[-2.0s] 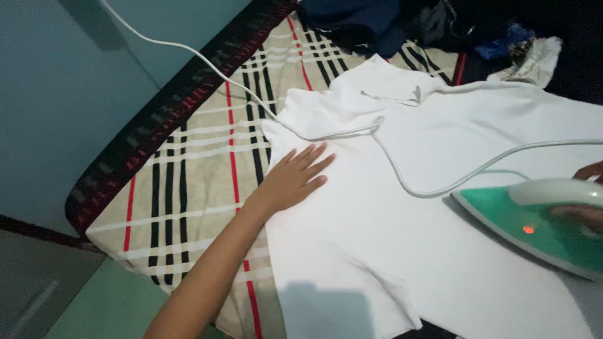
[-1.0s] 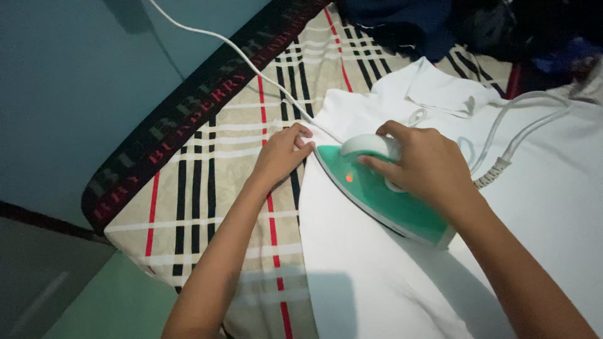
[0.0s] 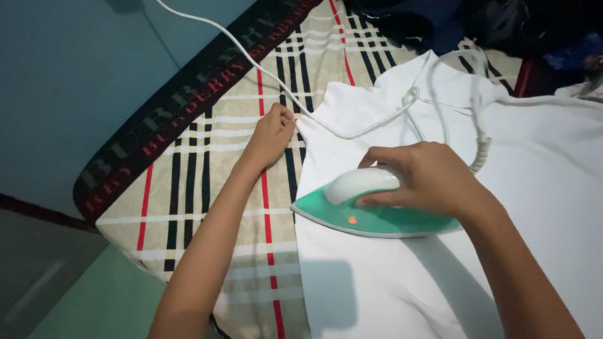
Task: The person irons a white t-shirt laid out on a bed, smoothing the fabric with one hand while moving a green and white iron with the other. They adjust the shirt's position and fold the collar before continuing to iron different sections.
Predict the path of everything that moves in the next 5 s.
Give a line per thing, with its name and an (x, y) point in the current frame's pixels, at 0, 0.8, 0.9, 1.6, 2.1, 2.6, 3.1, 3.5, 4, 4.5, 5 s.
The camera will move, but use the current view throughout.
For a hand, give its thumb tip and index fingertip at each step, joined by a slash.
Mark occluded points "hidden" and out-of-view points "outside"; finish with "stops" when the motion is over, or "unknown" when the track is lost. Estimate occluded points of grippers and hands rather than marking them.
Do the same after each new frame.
green and white iron: (372, 205) (471, 149) (520, 122) (579, 135) (442, 45) (247, 59) (256, 55) (239, 67) stops
white t-shirt: (448, 231) (485, 214) (485, 214) (485, 214) (485, 214) (485, 214) (485, 214) (485, 214) (491, 192) (505, 204) (500, 248)
left hand: (291, 121)/(288, 119) (309, 110)/(312, 104) (322, 113)/(316, 108) (253, 89)/(258, 86) (106, 136)/(96, 135) (199, 167)/(208, 157) (189, 181)/(172, 148) (300, 167)/(281, 176) (300, 164)/(286, 142) (291, 175)/(281, 167) (263, 189)/(263, 187)
right hand: (357, 205)/(366, 168) (504, 134)/(498, 135) (557, 120)/(558, 118) outside (372, 84)/(384, 68) (228, 127)/(226, 115) (236, 114)/(242, 108) (295, 146)/(294, 115) outside outside outside

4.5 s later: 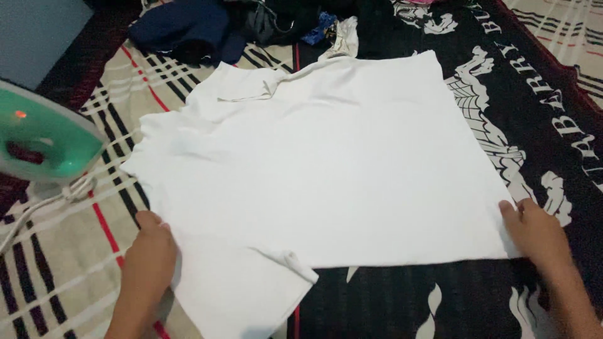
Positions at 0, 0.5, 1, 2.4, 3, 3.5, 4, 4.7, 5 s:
white t-shirt: (316, 174) (327, 206) (326, 224) (274, 260) (235, 267) (205, 285) (262, 243) (228, 279) (232, 276)
left hand: (166, 225)/(152, 221) (142, 253)/(144, 250) (152, 273)/(132, 289) outside/(206, 334) outside/(209, 321) outside/(134, 335) (218, 331)/(181, 300) (191, 336)/(175, 321) outside/(204, 329)
right hand: (503, 205)/(519, 214) (516, 221)/(529, 228) (512, 214)/(532, 229) (314, 334)/(292, 306) (288, 322)/(264, 324) (299, 321)/(281, 300) outside/(269, 327) (295, 326)/(273, 324) (295, 338)/(283, 333)

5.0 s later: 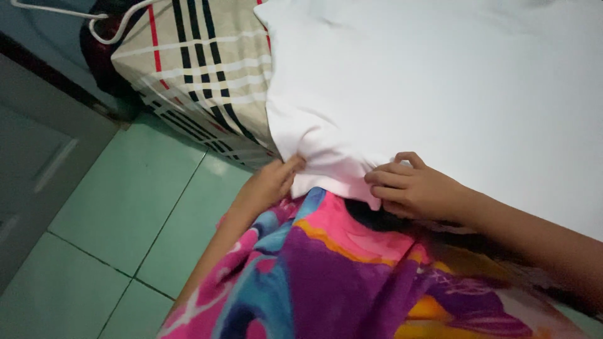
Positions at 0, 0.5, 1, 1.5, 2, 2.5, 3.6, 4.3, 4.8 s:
white t-shirt: (433, 94) (436, 84) (440, 90) (431, 132) (442, 105) (457, 103) (439, 94) (409, 87) (417, 77)
left hand: (292, 175)/(298, 166) (290, 122)/(274, 113) (272, 36)/(224, 8) (361, 7)/outside outside outside outside outside outside
right hand: (386, 208)/(379, 198) (378, 178)/(370, 164) (495, 93)/(504, 85) outside (579, 30)/(590, 19) outside outside outside outside

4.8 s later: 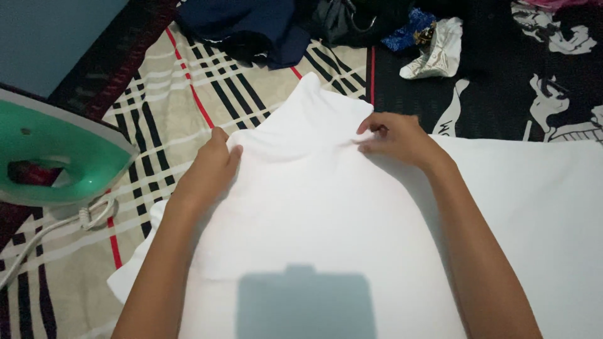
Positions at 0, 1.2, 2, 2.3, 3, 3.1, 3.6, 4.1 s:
white t-shirt: (339, 240) (364, 237) (364, 234) (364, 236) (363, 233) (363, 235) (358, 239) (356, 257)
left hand: (242, 143)/(226, 137) (325, 99)/(304, 79) (328, 104)/(308, 93) (323, 83)/(308, 68) (309, 95)/(301, 92) (309, 96)/(301, 92) (291, 101)/(264, 91) (234, 131)/(226, 136)
right hand: (360, 147)/(362, 132) (376, 149)/(377, 143) (367, 149)/(367, 144) (369, 148)/(374, 144) (376, 123)/(380, 120) (382, 115)/(385, 117) (371, 149)/(369, 130) (381, 151)/(382, 146)

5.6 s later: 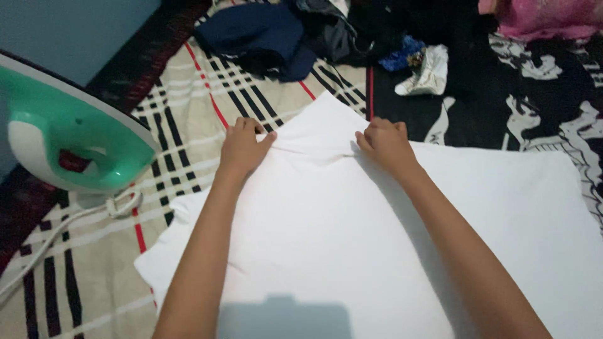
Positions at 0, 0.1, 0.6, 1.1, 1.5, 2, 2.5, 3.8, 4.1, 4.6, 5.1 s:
white t-shirt: (353, 240) (354, 234) (344, 226) (357, 238) (355, 238) (354, 241) (355, 238) (356, 239) (358, 244) (349, 243) (358, 243)
left hand: (273, 136)/(259, 132) (274, 130)/(257, 135) (272, 129)/(265, 135) (325, 157)/(322, 132) (261, 163)/(245, 138) (209, 191)/(179, 198) (343, 129)/(335, 112) (368, 146)/(364, 128) (370, 180)/(369, 146) (228, 168)/(210, 165) (213, 160)/(207, 149)
right hand: (359, 139)/(368, 142) (346, 122)/(353, 120) (343, 99)/(347, 97) (362, 161)/(362, 153) (368, 159)/(366, 146) (373, 151)/(373, 151) (375, 129)/(383, 135) (392, 137)/(394, 132) (376, 145)/(370, 139) (364, 152)/(368, 149) (364, 151)/(372, 152)

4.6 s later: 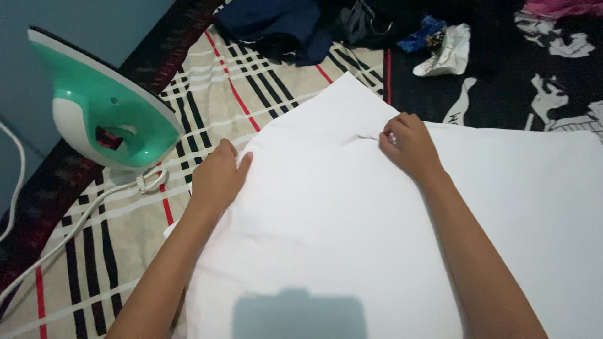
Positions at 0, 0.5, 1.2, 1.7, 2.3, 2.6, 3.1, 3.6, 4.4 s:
white t-shirt: (367, 231) (377, 229) (380, 230) (379, 237) (380, 220) (379, 228) (385, 232) stops
left hand: (249, 157)/(232, 155) (235, 150)/(228, 139) (273, 132)/(266, 125) (268, 161)/(256, 119) (242, 165)/(236, 173) (236, 166)/(228, 160) (297, 210)/(269, 174) (394, 209)/(388, 172) (461, 187)/(459, 154)
right hand: (383, 139)/(388, 135) (383, 138)/(391, 139) (385, 144)/(388, 139) (379, 150)/(382, 140) (280, 133)/(277, 129) (278, 134)/(274, 125) (409, 221)/(405, 190) outside outside

